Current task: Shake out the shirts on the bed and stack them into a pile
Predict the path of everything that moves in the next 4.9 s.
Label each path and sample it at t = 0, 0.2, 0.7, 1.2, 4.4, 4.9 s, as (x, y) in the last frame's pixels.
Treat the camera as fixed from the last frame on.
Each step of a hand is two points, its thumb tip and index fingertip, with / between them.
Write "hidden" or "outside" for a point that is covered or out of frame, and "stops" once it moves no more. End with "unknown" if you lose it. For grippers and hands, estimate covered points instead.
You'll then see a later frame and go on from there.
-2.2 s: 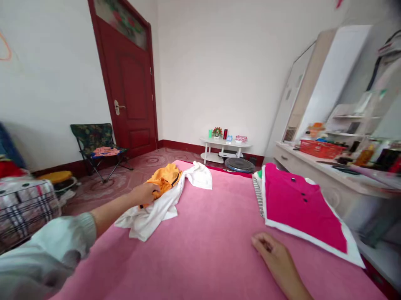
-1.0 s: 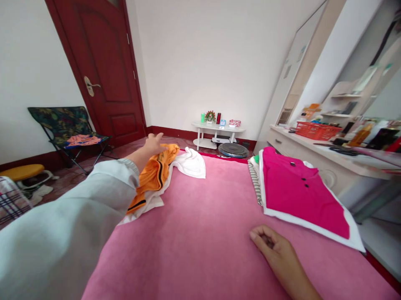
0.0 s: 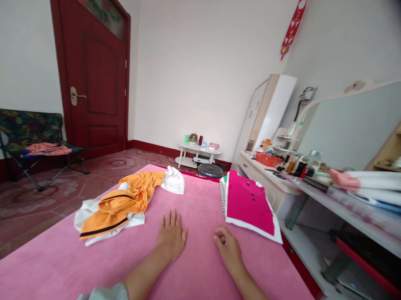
magenta buttoned shirt: (249, 203) (249, 203) (247, 204) (192, 228) hidden (142, 186)
left hand: (185, 229)/(179, 215) (187, 229)/(183, 216) (187, 228)/(184, 216) (172, 195)/(173, 187) unknown
right hand: (217, 237)/(214, 236) (230, 220)/(226, 219) (252, 201)/(254, 198) (167, 299)/outside unknown

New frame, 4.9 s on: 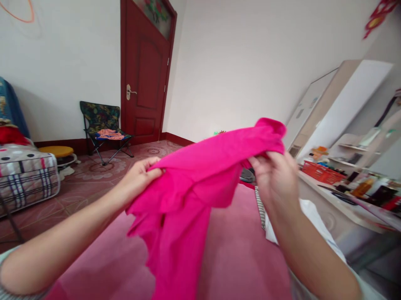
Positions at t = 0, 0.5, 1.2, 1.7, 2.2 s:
magenta buttoned shirt: (194, 183) (157, 201) stops
white shirt with blue lettering: (313, 221) (297, 222) (280, 223) (238, 261) (225, 230)
left hand: (165, 172)/(166, 169) (182, 202)/(178, 188) (179, 197)/(177, 185) (209, 246)/(214, 221) (181, 195)/(185, 192)
right hand: (261, 144)/(263, 138) (276, 201)/(284, 203) (274, 207)/(280, 214) (251, 242)/(247, 234) (277, 247)/(273, 235)

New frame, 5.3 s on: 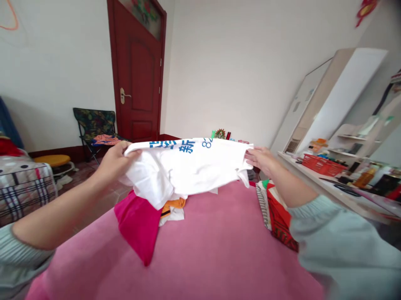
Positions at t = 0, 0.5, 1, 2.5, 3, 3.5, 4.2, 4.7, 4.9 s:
white shirt with blue lettering: (188, 165) (137, 189) stops
red and brown patterned shirt: (279, 215) (290, 219) (292, 221) (236, 245) (182, 173) (177, 181) stops
green buttoned shirt: hidden (264, 187) (264, 187) (264, 187) (264, 187) (288, 213) (273, 232) (246, 267) (244, 267)
left hand: (144, 151)/(140, 148) (167, 204)/(168, 190) (167, 204)/(167, 189) (188, 243)/(193, 237) (157, 194)/(170, 189) (165, 207)/(170, 196) (182, 221)/(192, 215) (220, 245)/(220, 235) (218, 244)/(217, 249)
right hand: (247, 154)/(249, 152) (301, 215)/(304, 216) (285, 207)/(292, 211) unknown

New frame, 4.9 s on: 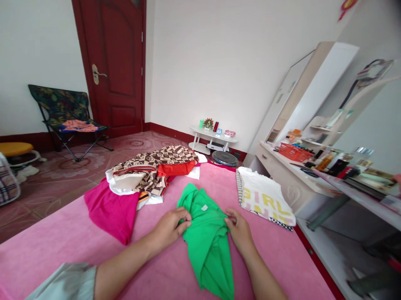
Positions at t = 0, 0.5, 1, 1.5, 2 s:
green buttoned shirt: (207, 236) (198, 235) (194, 234) (218, 209) (200, 239)
left hand: (192, 221)/(191, 225) (181, 205)/(179, 208) (178, 202)/(177, 206) (146, 179)/(147, 182) (183, 225)/(193, 219)
right hand: (228, 217)/(226, 209) (221, 221)/(216, 217) (220, 221)/(217, 224) (288, 206)/(285, 207) (225, 226)/(222, 229)

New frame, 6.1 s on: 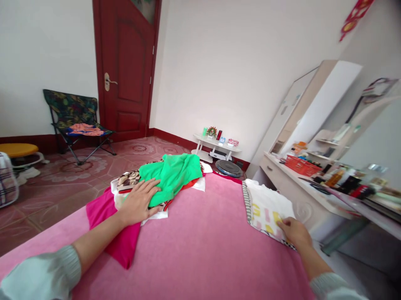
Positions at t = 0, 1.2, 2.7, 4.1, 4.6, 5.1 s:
white shirt with GIRL lettering: hidden (206, 278) (207, 219) (188, 238) (194, 223) (190, 271)
left hand: (163, 207)/(163, 193) outside/(214, 278) (197, 214)/(199, 215) unknown

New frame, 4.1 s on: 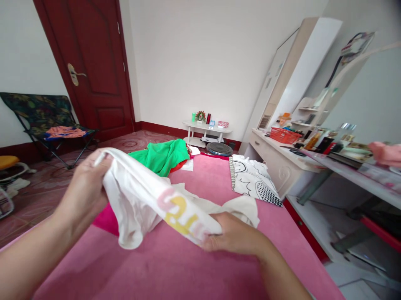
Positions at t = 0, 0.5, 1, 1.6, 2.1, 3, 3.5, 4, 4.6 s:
white shirt with GIRL lettering: (166, 204) (169, 191) (176, 230) (174, 213) (203, 238) (205, 220) (161, 140) (149, 158) (149, 158)
white shirt with black cartoon print: (256, 180) (256, 180) (256, 180) (256, 180) (256, 180) (256, 180) (256, 180) (226, 190) (205, 197)
right hand: (204, 246)/(204, 237) (246, 199)/(239, 189) (235, 215)/(233, 212) (235, 206)/(236, 206) (296, 175)/(317, 160) (236, 206)/(238, 208) (200, 133)/(204, 127) unknown

